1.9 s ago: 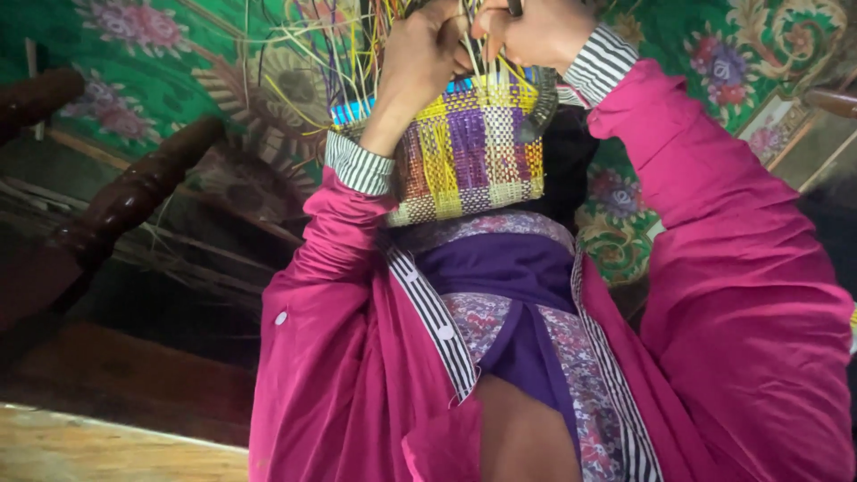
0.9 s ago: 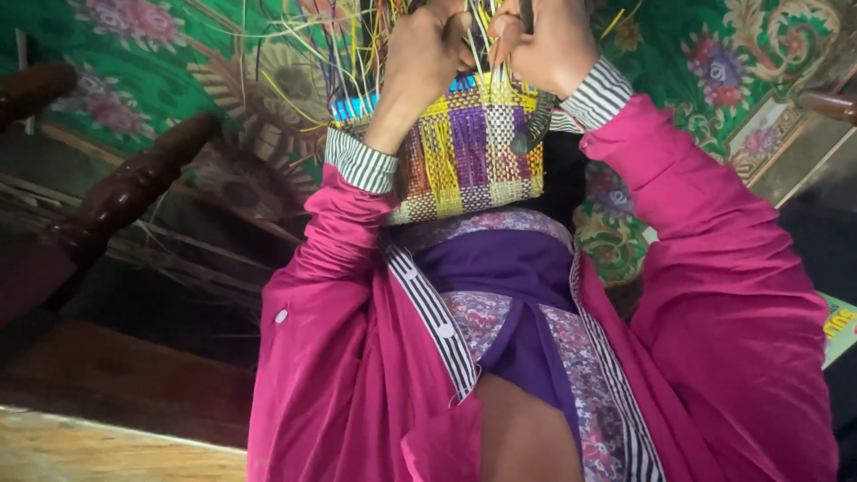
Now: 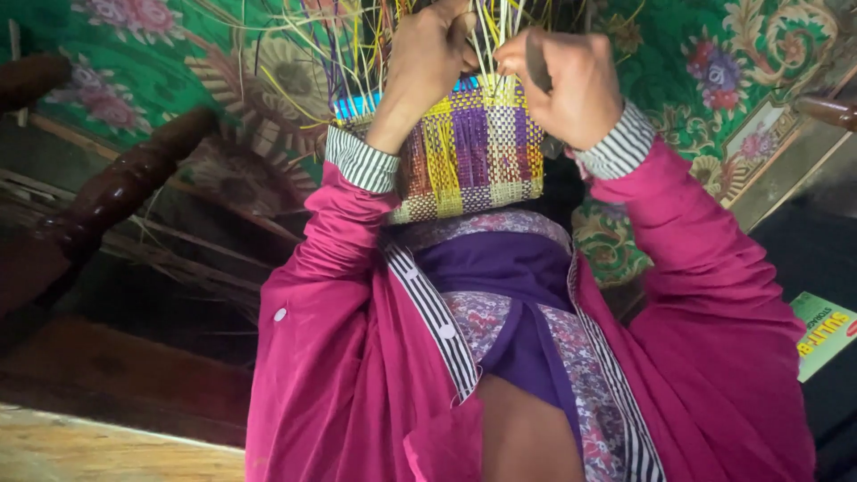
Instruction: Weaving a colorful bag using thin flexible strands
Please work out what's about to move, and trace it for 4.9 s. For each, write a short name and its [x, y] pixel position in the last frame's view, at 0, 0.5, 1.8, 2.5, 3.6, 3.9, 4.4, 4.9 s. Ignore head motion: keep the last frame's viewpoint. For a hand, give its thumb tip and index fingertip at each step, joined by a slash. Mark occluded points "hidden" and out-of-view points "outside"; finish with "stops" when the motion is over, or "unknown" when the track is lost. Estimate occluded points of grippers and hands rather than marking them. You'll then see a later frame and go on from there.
small knife with curved dark handle: [542, 78] [535, 76] [562, 81] [546, 54] [573, 65] [581, 68] [539, 94] [546, 93]
left hand: [460, 27]/[482, 23] [456, 42]/[472, 44] [496, 39]/[507, 17] [489, 30]/[491, 26] [503, 34]/[507, 19] [479, 30]/[487, 21] [472, 56]/[482, 36] [480, 53]/[492, 48]
right hand: [510, 59]/[504, 57] [496, 38]/[481, 43] [517, 48]/[516, 26] [499, 48]/outside [514, 21]/[522, 53] [516, 44]/[542, 45] [504, 71]/[502, 63] [504, 77]/[501, 72]

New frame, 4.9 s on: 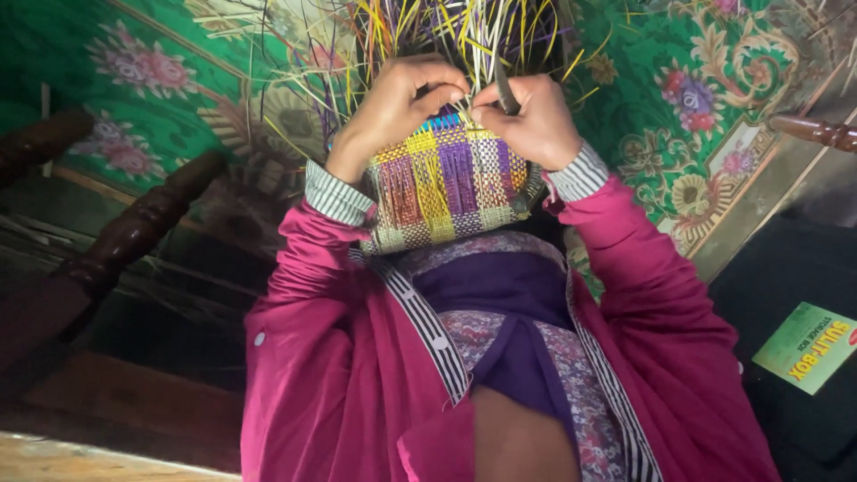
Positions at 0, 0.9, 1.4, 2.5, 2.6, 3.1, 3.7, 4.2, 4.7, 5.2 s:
small knife with curved dark handle: [518, 127] [524, 136] [524, 135] [523, 136] [521, 139] [484, 131] [501, 99] [508, 109] [502, 114] [498, 118]
left hand: [455, 96]/[465, 91] [458, 102]/[464, 102] [461, 104]/[467, 105] [468, 109]/[474, 108] [463, 106]/[471, 106] [456, 103]/[466, 105] [461, 105]/[458, 106] [468, 106]/[472, 96] [465, 109]/[464, 112] [448, 116]/[466, 102]
right hand: [480, 115]/[477, 112] [475, 119]/[474, 115] [475, 119]/[475, 114] [478, 122]/[478, 115] [477, 120]/[477, 117] [478, 114]/[480, 99] [494, 93]/[498, 104] [487, 101]/[486, 97] [484, 107]/[493, 103] [486, 111]/[489, 106]

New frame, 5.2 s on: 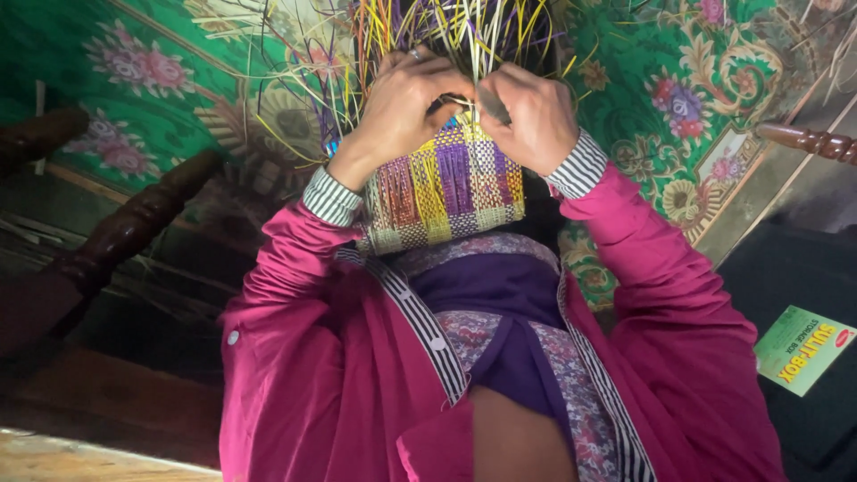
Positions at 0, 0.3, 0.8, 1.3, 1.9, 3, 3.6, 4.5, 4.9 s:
small knife with curved dark handle: [501, 114] [498, 123] [497, 116] [537, 148] [482, 214] [504, 215] [521, 218] [529, 214] [529, 199]
left hand: [451, 110]/[469, 97] [459, 108]/[443, 117] [468, 115]/[463, 110] [471, 97]/[461, 102] [468, 116]/[467, 116] [456, 97]/[453, 58] [466, 100]/[455, 53] [454, 109]/[461, 74] [459, 93]/[461, 80]
right hand: [489, 107]/[492, 101] [482, 104]/[488, 100] [487, 98]/[493, 93] [511, 124]/[523, 125] [482, 213]/[493, 194] [499, 213]/[482, 158] [509, 213]/[494, 164] [527, 212]/[491, 189] [498, 200]/[485, 200]

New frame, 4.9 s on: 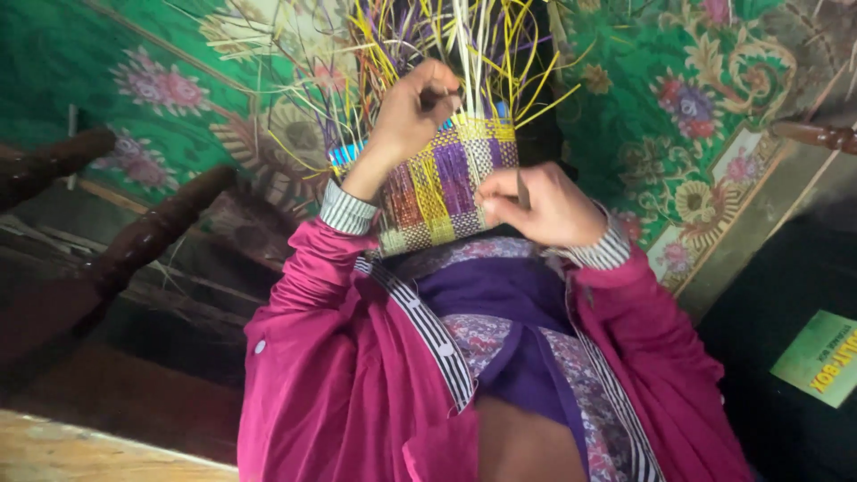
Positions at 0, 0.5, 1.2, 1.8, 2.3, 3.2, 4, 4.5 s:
small knife with curved dark handle: [528, 204] [474, 178] [465, 196] [452, 194] [453, 194] [540, 143] [513, 116] [522, 119]
left hand: [454, 104]/[455, 91] [450, 109]/[457, 102] [445, 108]/[441, 105] [461, 116]/[461, 114] [458, 86]/[444, 107] [463, 110]/[465, 99] [471, 131]/[481, 106] [471, 92]/[471, 84]
right hand: [495, 206]/[483, 206] [447, 184]/[447, 186] [445, 168]/[434, 148] [459, 177]/[452, 172] [527, 180]/[516, 165] [514, 144]/[508, 124] [477, 101]/[488, 98] [489, 109]/[506, 83]

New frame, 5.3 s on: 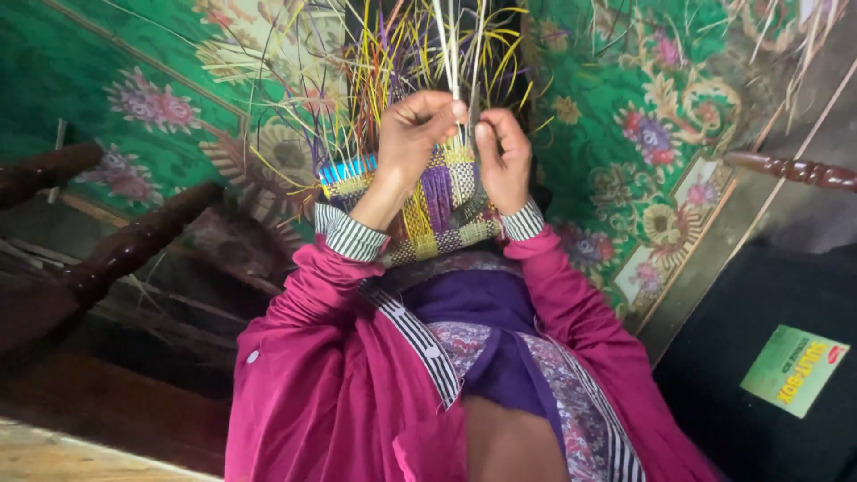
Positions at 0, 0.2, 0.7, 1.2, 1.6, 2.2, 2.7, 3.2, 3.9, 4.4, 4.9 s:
small knife with curved dark handle: [475, 158] [484, 156] [492, 161] [502, 172] [506, 178] [522, 168] [595, 139] [425, 228] [445, 215] stops
left hand: [458, 110]/[460, 106] [470, 116]/[464, 118] [474, 125]/[474, 121] [479, 137]/[483, 131] [470, 140]/[483, 135] [455, 114]/[451, 105] [456, 111]/[453, 107] [459, 120]/[454, 105] [446, 103]/[440, 101] [449, 172]/[459, 171] [436, 117]/[440, 106]
right hand: [478, 129]/[476, 125] [486, 112]/[475, 126] [482, 114]/[480, 136] [487, 110]/[488, 143] [488, 115]/[491, 153] [514, 138]/[510, 159] [591, 120]/[599, 139] [414, 226]/[424, 229] [461, 100]/[459, 94] [473, 209]/[469, 205] [526, 136]/[506, 129]

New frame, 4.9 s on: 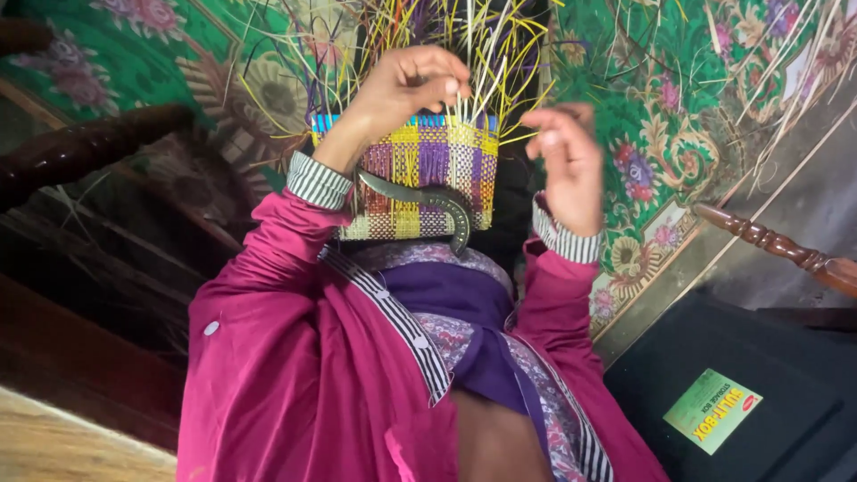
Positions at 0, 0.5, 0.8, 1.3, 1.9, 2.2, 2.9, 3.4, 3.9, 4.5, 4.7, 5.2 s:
left hand: [459, 88]/[466, 78] [449, 62]/[458, 57] stops
right hand: [543, 134]/[525, 121] [505, 101]/[494, 93] [487, 109]/[477, 103] [470, 90]/[464, 89] [477, 90]/[469, 85] [464, 96]/[459, 88] [472, 76]/[463, 72] [481, 87]/[474, 80] [478, 86]/[467, 82] [491, 100]/[483, 90] [494, 107]/[488, 97] [475, 125]/[470, 115]

